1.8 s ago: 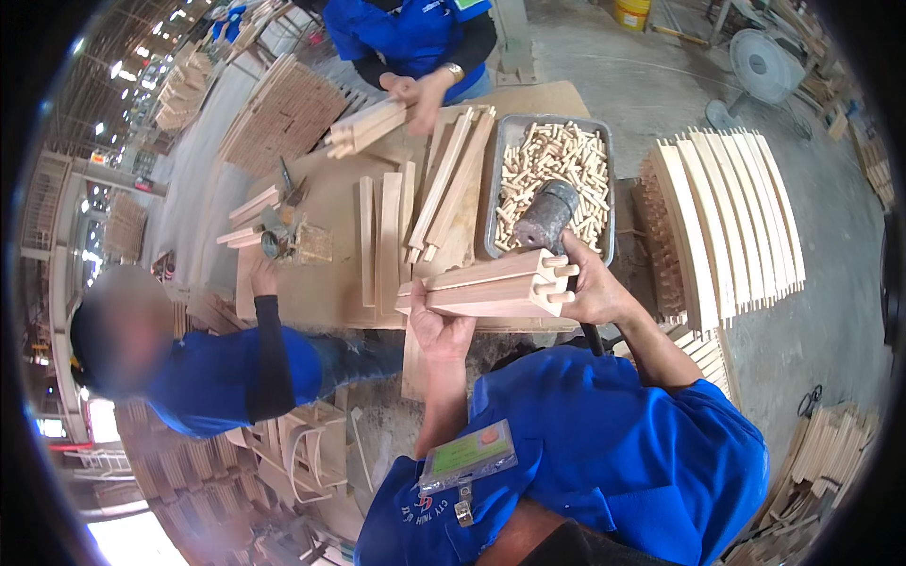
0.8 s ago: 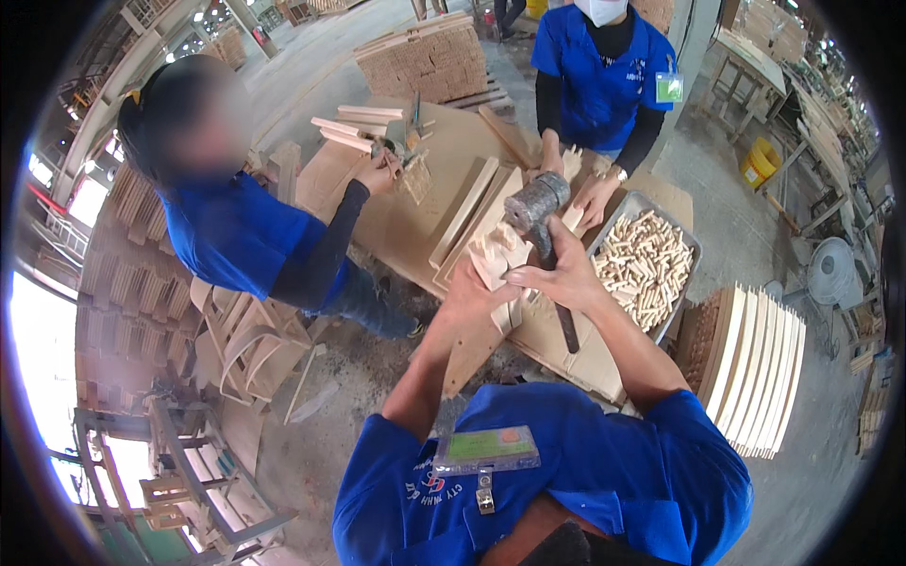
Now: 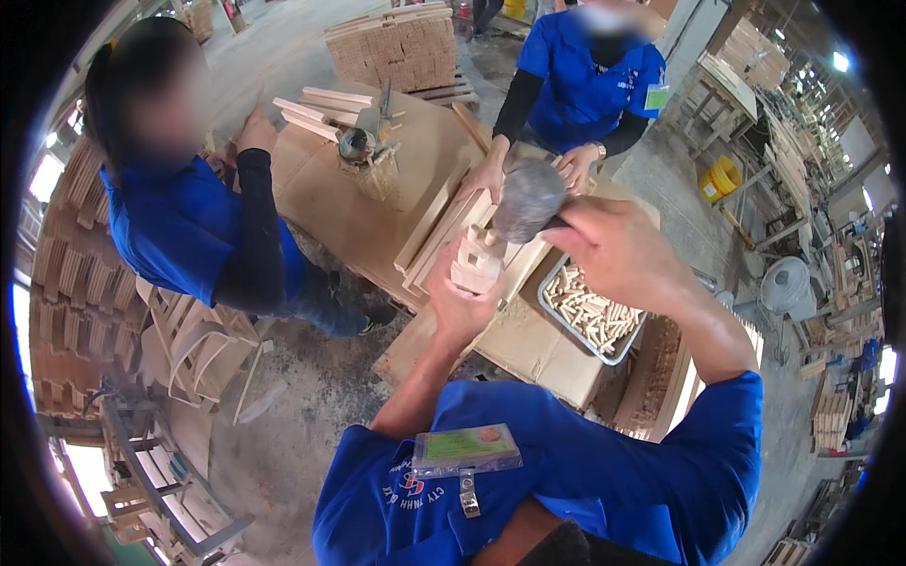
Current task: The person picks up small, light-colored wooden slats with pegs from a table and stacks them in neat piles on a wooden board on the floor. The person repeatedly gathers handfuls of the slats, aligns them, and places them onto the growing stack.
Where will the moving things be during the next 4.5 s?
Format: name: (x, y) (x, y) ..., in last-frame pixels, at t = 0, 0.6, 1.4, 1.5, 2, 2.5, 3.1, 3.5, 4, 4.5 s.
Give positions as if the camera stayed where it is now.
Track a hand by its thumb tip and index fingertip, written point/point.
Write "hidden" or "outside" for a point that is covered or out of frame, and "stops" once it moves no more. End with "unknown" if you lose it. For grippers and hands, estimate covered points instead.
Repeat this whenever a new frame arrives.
dark metal-headed mallet: (531, 201) (607, 85) (553, 157) (641, 162) (592, 179) (488, 235) (550, 346) (548, 339) (639, 421) (639, 421)
bundle of pegged wooden slats: (478, 262) (477, 267) (482, 267) (487, 265) (501, 266) (496, 275) (422, 237) (450, 217) (606, 374) (658, 442)
left hand: (500, 272)/(475, 235) (498, 279)/(479, 242) (499, 271)/(478, 239) (506, 276)/(481, 233) (520, 276)/(492, 234) (516, 276)/(489, 230) (454, 274)/(449, 268) (479, 255)/(471, 238) (596, 363)/(625, 359) (657, 435)/(670, 453)
right hand: (542, 230)/(562, 227) (597, 167)/(596, 174) (577, 213)/(585, 209) (601, 222)/(605, 211) (555, 252)/(560, 231) (524, 261)/(549, 254) (536, 366)/(545, 360) (535, 345)/(537, 341) (634, 427)/(618, 417) (630, 482)/(637, 442)

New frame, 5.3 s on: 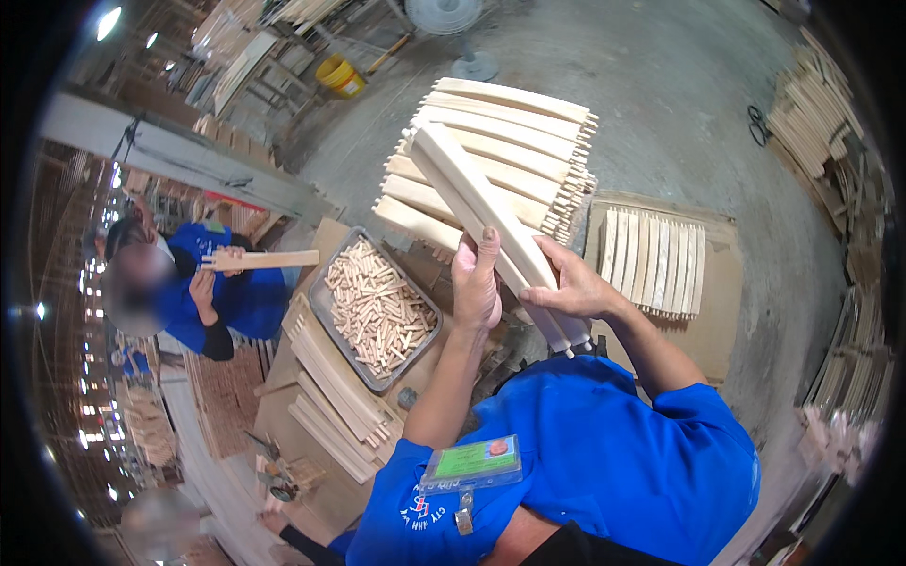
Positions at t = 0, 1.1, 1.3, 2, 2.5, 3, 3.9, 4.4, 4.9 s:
bundle of pegged wooden slats: (495, 233) (491, 221) (479, 215) (536, 249) (483, 227) (474, 218) (458, 255) (458, 262) (454, 284)
left hand: (487, 229)/(493, 217) (461, 291)/(437, 257) (483, 286)/(467, 260) (508, 314)/(485, 276) (399, 261)/(418, 258) (421, 207)/(429, 219) (412, 218)/(405, 231) (468, 274)/(453, 219) (511, 314)/(510, 253)
right hand: (522, 297)/(517, 243) (511, 190)/(477, 193) (487, 178)/(452, 175) (536, 249)/(501, 239) (492, 247)/(494, 221) (460, 244)/(477, 218) (423, 245)/(433, 242) (480, 287)/(397, 225) (538, 324)/(493, 217)

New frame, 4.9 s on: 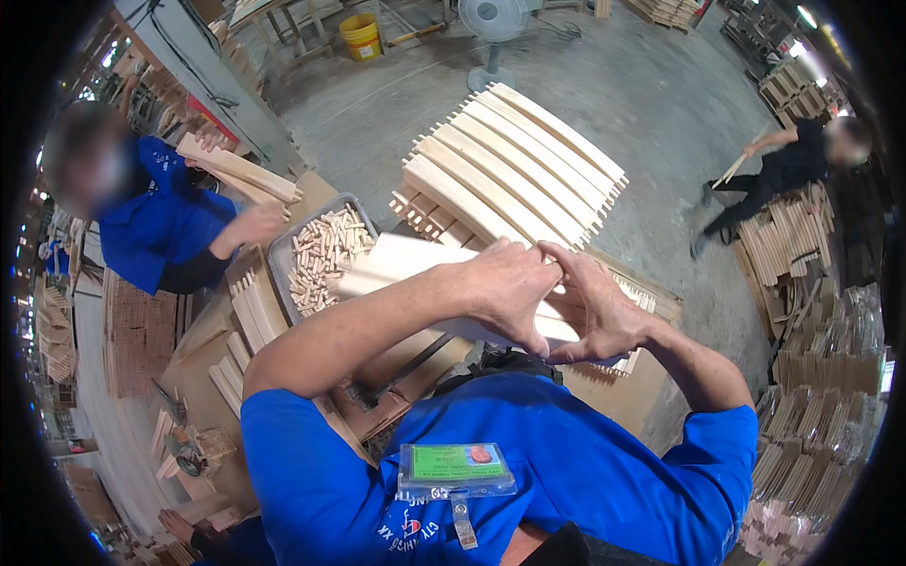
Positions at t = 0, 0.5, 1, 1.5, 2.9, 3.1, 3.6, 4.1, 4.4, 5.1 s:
bundle of pegged wooden slats: (460, 290) (484, 204) (519, 163) (520, 164) (518, 171) stops
curved pegged wooden slat: hidden hidden (478, 230) (477, 231) (475, 234) (480, 238) (476, 231) (480, 212) (494, 198) (477, 206)
left hand: (535, 340)/(542, 280) (432, 200)/(440, 198) (473, 198)/(443, 204) (464, 206)/(448, 222) (429, 189)/(403, 206) (400, 163)/(380, 176) (399, 158)/(399, 166) (388, 136)/(392, 141) (411, 121)/(412, 127) (417, 142)/(424, 142)
right hand: (555, 354)/(547, 242) (516, 223)/(498, 219) (554, 189)/(532, 181) (549, 177)/(539, 189) (626, 214)/(622, 218) (588, 296)/(581, 295) (537, 289)/(531, 289) (552, 279)/(545, 275) (557, 264)/(552, 266) (546, 271)/(554, 270)

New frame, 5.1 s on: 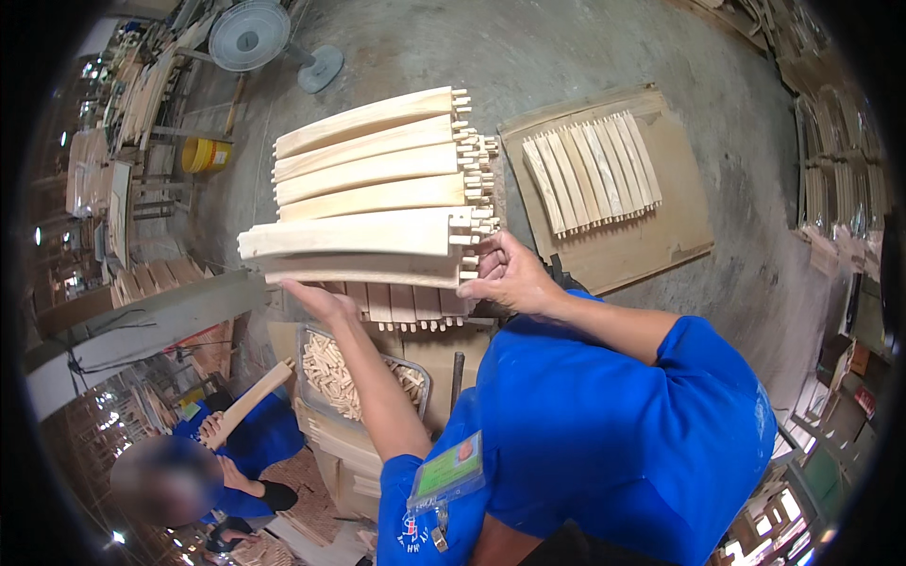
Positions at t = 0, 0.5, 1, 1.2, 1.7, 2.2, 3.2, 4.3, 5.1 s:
bundle of pegged wooden slats: (365, 236) (366, 241) (367, 256) (364, 270) (355, 267) (353, 260) (367, 263) (385, 289) (375, 320)
curved pegged wooden slat: (365, 270) (362, 280) (359, 288) (356, 298) (351, 287) hidden hidden hidden hidden
left hand: (277, 281)/(287, 256) (301, 287)/(322, 262) (340, 282)/(358, 253) (356, 297)/(373, 267) (354, 296)/(371, 276) (339, 235)/(299, 266) (349, 290)/(375, 252) (364, 309)/(395, 288) (345, 364)/(353, 330)
right hand: (462, 284)/(479, 250) (492, 190)/(461, 210) (483, 227)/(467, 229) (486, 249)/(471, 247) (389, 227)/(393, 237) (362, 217)/(365, 216) (351, 215)/(359, 239) (373, 262)/(377, 287) (385, 347)/(356, 331)

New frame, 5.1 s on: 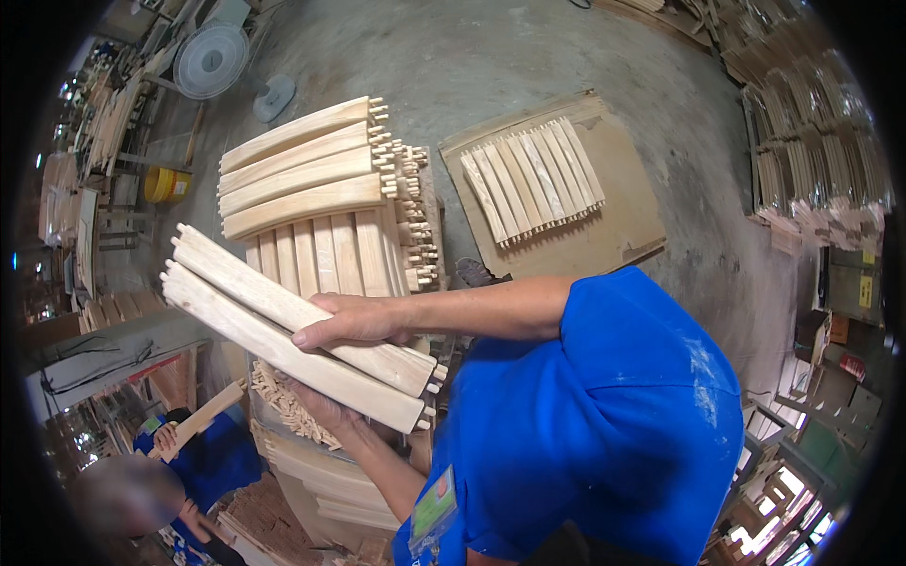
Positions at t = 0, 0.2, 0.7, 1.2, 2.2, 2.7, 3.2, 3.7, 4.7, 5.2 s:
bundle of pegged wooden slats: (300, 325) (323, 355) (436, 368) (642, 275) (722, 253) (699, 204) (665, 171) (628, 161) (601, 164) (593, 161)
left hand: (278, 373)/(289, 341) (298, 415)/(308, 374) (404, 444)/(400, 394) (639, 327)/(601, 300) (728, 253)/(696, 251) (702, 203)/(672, 210) (661, 172)/(646, 179) (620, 159)/(613, 168) (595, 181)/(597, 186) (605, 201)/(604, 203)
right hand: (300, 346)/(282, 337) (337, 405)/(307, 372) (513, 465)/(443, 404) (703, 326)/(657, 314) (749, 258)/(726, 253) (722, 204)/(700, 205) (680, 172)/(664, 176) (642, 157)/(629, 163) (611, 162)/(600, 161) (600, 163)/(592, 160)

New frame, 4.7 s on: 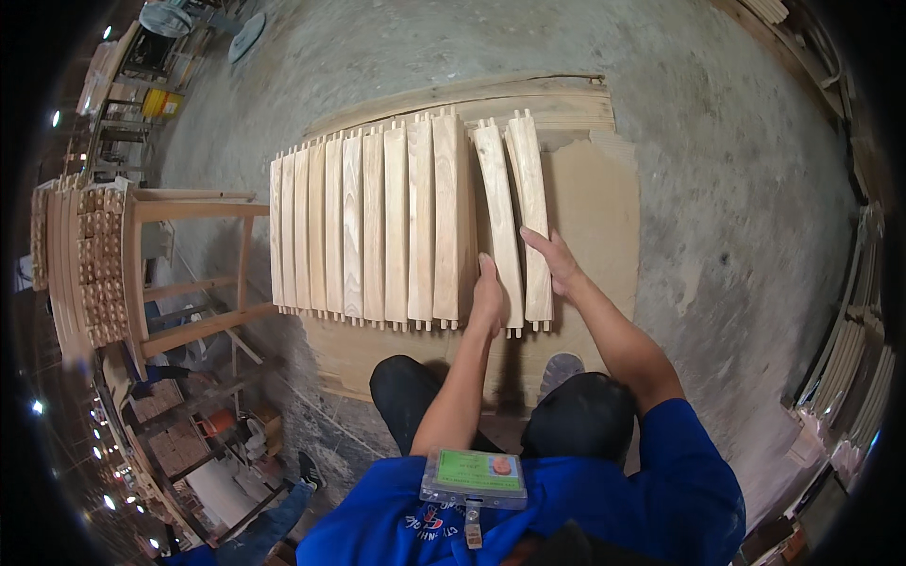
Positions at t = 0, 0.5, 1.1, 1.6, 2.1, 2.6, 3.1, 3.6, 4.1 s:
bundle of pegged wooden slats: (515, 226) (491, 218) (496, 221) (494, 195) (494, 195) (494, 195) (494, 195) hidden hidden
bundle of pegged wooden slats: hidden hidden hidden hidden (42, 260) (42, 260) (42, 260) (50, 244) (57, 244)
left hand: (484, 257)/(504, 265) (471, 306)/(490, 303) (485, 317)/(490, 344) (314, 450)/(329, 455) (232, 526)/(254, 519) (183, 512)/(208, 505) (57, 356)/(72, 340) (56, 237)/(69, 240) (54, 242)/(81, 246)
right hand: (522, 230)/(517, 219) (489, 227)/(509, 213) (507, 203)/(513, 199) (502, 288)/(559, 259) (342, 465)/(386, 434) (140, 415)/(160, 407) unknown

